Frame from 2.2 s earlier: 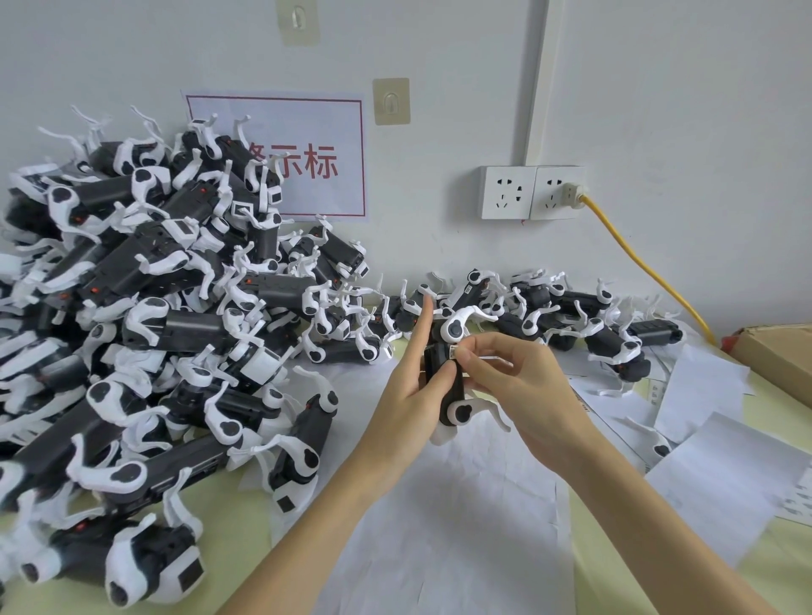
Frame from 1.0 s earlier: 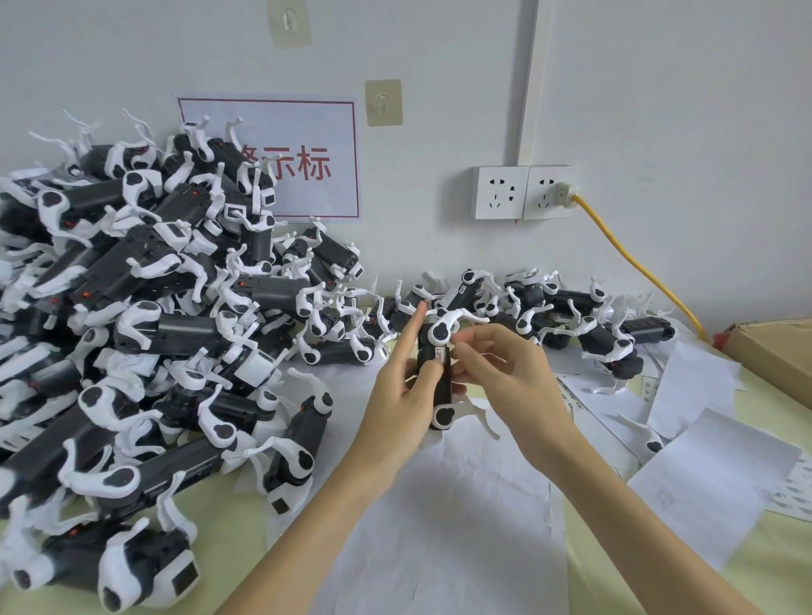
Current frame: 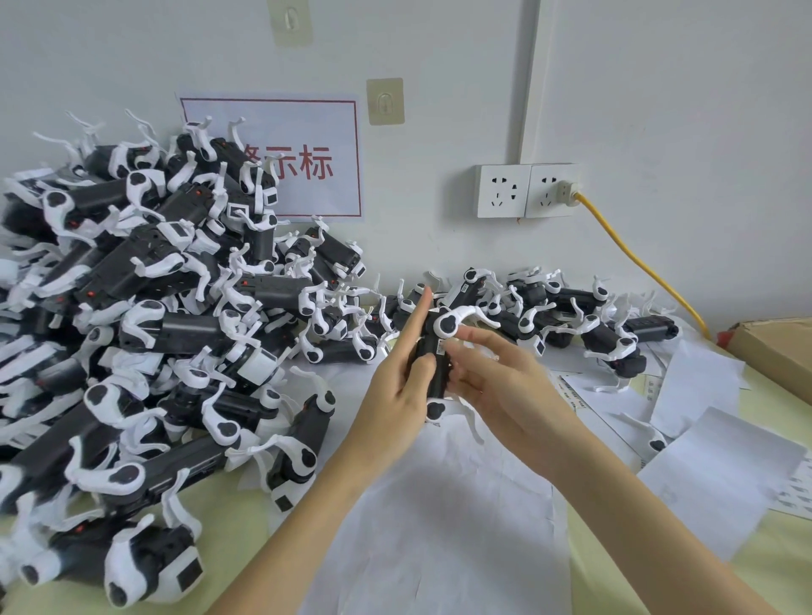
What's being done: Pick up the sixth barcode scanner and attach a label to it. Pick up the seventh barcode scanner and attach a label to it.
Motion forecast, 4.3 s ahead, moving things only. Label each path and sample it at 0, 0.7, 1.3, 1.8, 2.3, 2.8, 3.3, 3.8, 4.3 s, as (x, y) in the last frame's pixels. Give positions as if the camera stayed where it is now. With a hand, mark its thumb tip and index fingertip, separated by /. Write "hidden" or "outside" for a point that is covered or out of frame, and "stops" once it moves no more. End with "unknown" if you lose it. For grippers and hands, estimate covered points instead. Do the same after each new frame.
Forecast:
black and white robot-dog-shaped device: (434, 361) (431, 365) (432, 368) (425, 362) (459, 339) (637, 232) hidden hidden hidden
black and white robot-dog-shaped device: (510, 326) (510, 326) (510, 326) (510, 326) (510, 326) (510, 326) (510, 326) (512, 324) (467, 339)
left hand: (422, 359)/(434, 294) (425, 359)/(437, 298) (423, 362)/(438, 303) (414, 352)/(415, 325) (435, 336)/(419, 332) (382, 311)/(406, 319) (388, 324)/(423, 352) (393, 332)/(429, 364) (452, 388)/(419, 318)
right hand: (446, 345)/(443, 336) (439, 360)/(443, 344) (435, 371)/(446, 355) (486, 351)/(480, 334) (490, 327)/(475, 320) (599, 276)/(597, 270) (532, 335)/(521, 331) (539, 353)/(515, 317) (509, 324)/(488, 316)

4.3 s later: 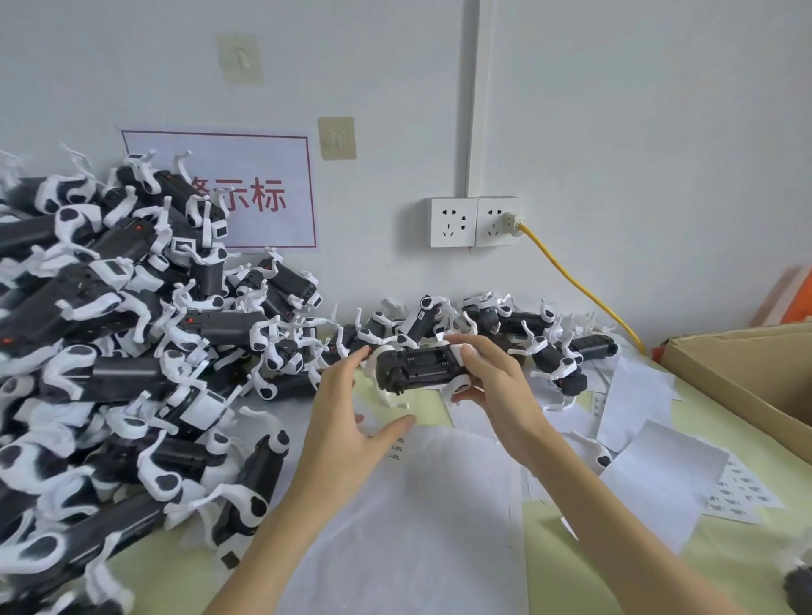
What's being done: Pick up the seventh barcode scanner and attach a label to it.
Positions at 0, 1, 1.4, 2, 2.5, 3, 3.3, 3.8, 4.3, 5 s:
black and white robot-dog-shaped device: (422, 368) (466, 364) (463, 362) (456, 357) stops
black and white robot-dog-shaped device: (425, 320) (425, 320) (426, 309) (353, 359) (383, 373) (386, 360) (579, 237) hidden hidden hidden
black and white robot-dog-shaped device: (381, 328) (381, 328) (381, 328) (381, 328) (381, 328) (381, 328) (381, 328) (381, 328) (373, 326) (377, 357)
left hand: (409, 419)/(373, 350) (390, 416)/(388, 404) (391, 405)/(389, 395) (352, 355)/(351, 358) (371, 377)/(368, 355) (358, 351)/(370, 356) (304, 346)/(344, 343) (294, 354)/(342, 366) (310, 357)/(349, 374) (340, 349)/(357, 373)
right hand: (461, 352)/(441, 344) (413, 363)/(400, 354) (431, 344)/(408, 332) (371, 407)/(389, 407) (446, 326)/(420, 357) (420, 364)/(413, 346) (574, 290)/(521, 279) (394, 345)/(376, 343) (411, 342)/(384, 334) (433, 372)/(422, 376)

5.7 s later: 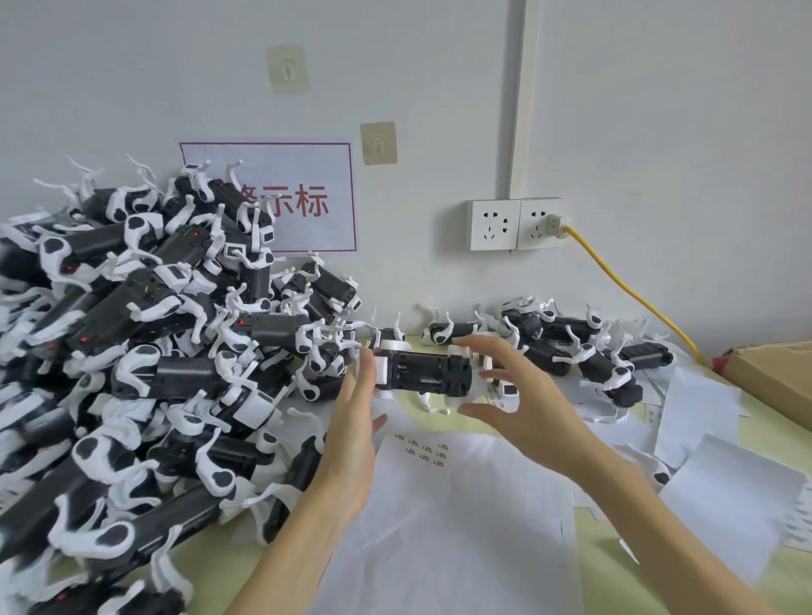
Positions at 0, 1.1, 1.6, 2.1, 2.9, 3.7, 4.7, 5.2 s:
black and white robot-dog-shaped device: (429, 373) (465, 378) (482, 405) (441, 385) (444, 385) (371, 368) (382, 389) (381, 390)
left hand: (361, 350)/(373, 336) (426, 381)/(426, 343) (495, 453)/(457, 383) (438, 381)/(419, 403) (425, 372)/(398, 345) (374, 373)/(383, 339) (403, 404)/(406, 410) (400, 406)/(401, 416)
right hand: (460, 406)/(458, 344) (484, 345)/(464, 344) (483, 352)/(472, 417) (473, 361)/(437, 395) (470, 359)/(451, 375) (427, 457)/(417, 434) (430, 421)/(419, 405) (431, 423)/(424, 419)

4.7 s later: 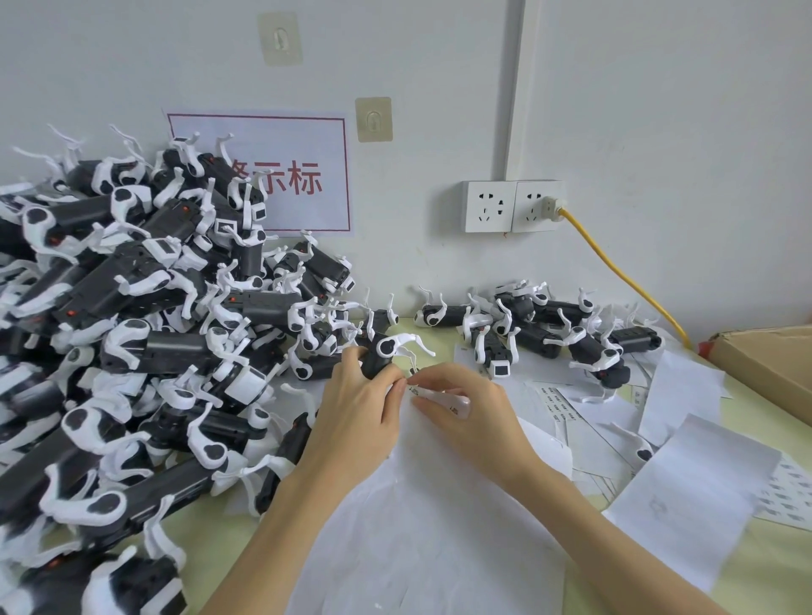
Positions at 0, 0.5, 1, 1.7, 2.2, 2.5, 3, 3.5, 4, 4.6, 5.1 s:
black and white robot-dog-shaped device: (373, 364) (372, 365) (360, 352) (414, 377) (420, 377) (423, 379) (422, 379) (419, 381) stops
small white label: (415, 391) (417, 392) (438, 363) (429, 361) (435, 357) (430, 359) (429, 359) (425, 363) (421, 367) hidden hidden
left hand: (395, 381)/(397, 388) (392, 384)/(392, 393) (375, 352)/(386, 303) (422, 380)/(409, 318) (417, 383)/(413, 319) (428, 378)/(418, 317) (432, 366)/(415, 316) (428, 359)/(417, 322) (424, 366)/(420, 326) (417, 381)/(426, 328) (407, 376)/(418, 319)
right hand: (421, 398)/(410, 383) (422, 400)/(415, 396) (440, 367)/(437, 360) (438, 358)/(428, 363) (444, 352)/(431, 360) (440, 355)/(429, 364) (436, 355)/(428, 362) (430, 360)/(426, 363) (434, 355)/(438, 350) (429, 362)/(432, 351) (427, 371)/(428, 351)

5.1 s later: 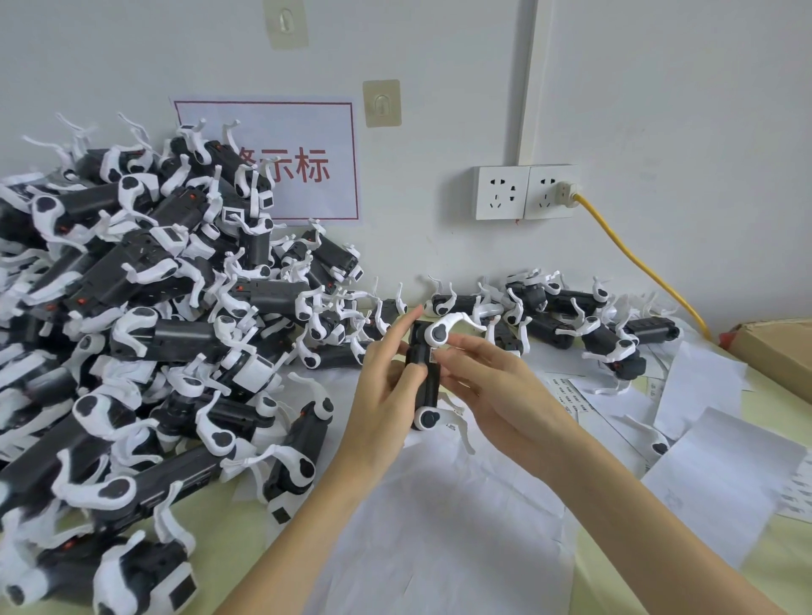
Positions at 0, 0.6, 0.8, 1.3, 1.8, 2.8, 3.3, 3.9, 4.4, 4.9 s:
black and white robot-dog-shaped device: (424, 373) (426, 369) (417, 368) (414, 364) (439, 354) hidden hidden hidden hidden hidden
black and white robot-dog-shaped device: (335, 356) (335, 356) (335, 356) (335, 356) (335, 356) (335, 356) (335, 356) (335, 356) (333, 351) (411, 339)
small white label: hidden hidden (431, 361) (431, 351) (462, 362) hidden hidden hidden hidden hidden
left hand: (414, 366)/(426, 308) (420, 364)/(429, 300) (414, 362)/(419, 301) (413, 351)/(404, 303) (440, 362)/(418, 314) (407, 347)/(415, 340) (409, 362)/(416, 358) (354, 405)/(345, 382) (347, 405)/(353, 397) (403, 385)/(369, 324)
right hand: (435, 361)/(436, 341) (435, 357)/(434, 345) (425, 378)/(428, 351) (438, 373)/(434, 352) (466, 352)/(460, 320) (532, 316)/(539, 297) (494, 357)/(491, 328) (488, 348)/(477, 327) (380, 355)/(372, 342) (462, 320)/(478, 344)

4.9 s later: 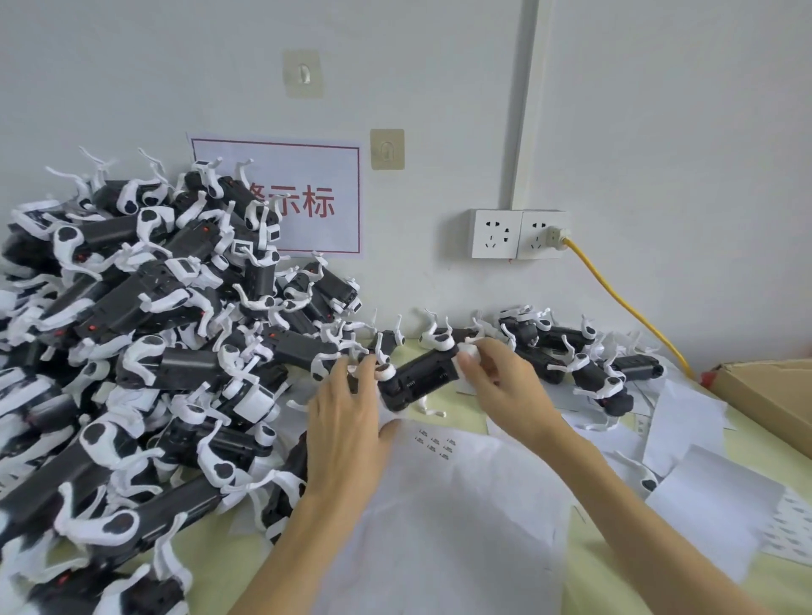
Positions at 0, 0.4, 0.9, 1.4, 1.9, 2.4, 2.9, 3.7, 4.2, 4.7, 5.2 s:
black and white robot-dog-shaped device: (420, 377) (452, 389) (447, 375) (462, 388) (459, 383) (449, 388) (462, 382) (463, 402) (464, 393) (455, 388) (468, 396)
left hand: (402, 418)/(371, 356) (438, 427)/(415, 374) (406, 360)/(423, 381) (414, 373)/(435, 388) (417, 387)/(437, 409) (418, 369)/(414, 409) (425, 418)/(419, 355) (493, 425)/(432, 391) (455, 385)/(418, 385) (415, 375)/(422, 396) (432, 423)/(435, 361)
right hand: (460, 356)/(475, 379) (484, 360)/(502, 414) (470, 360)/(457, 380) (490, 349)/(479, 391) (451, 398)/(465, 371) (456, 385)/(454, 355) (478, 420)/(474, 353) (445, 427)/(422, 417) (451, 415)/(457, 415) (485, 382)/(462, 411) (481, 416)/(479, 362)

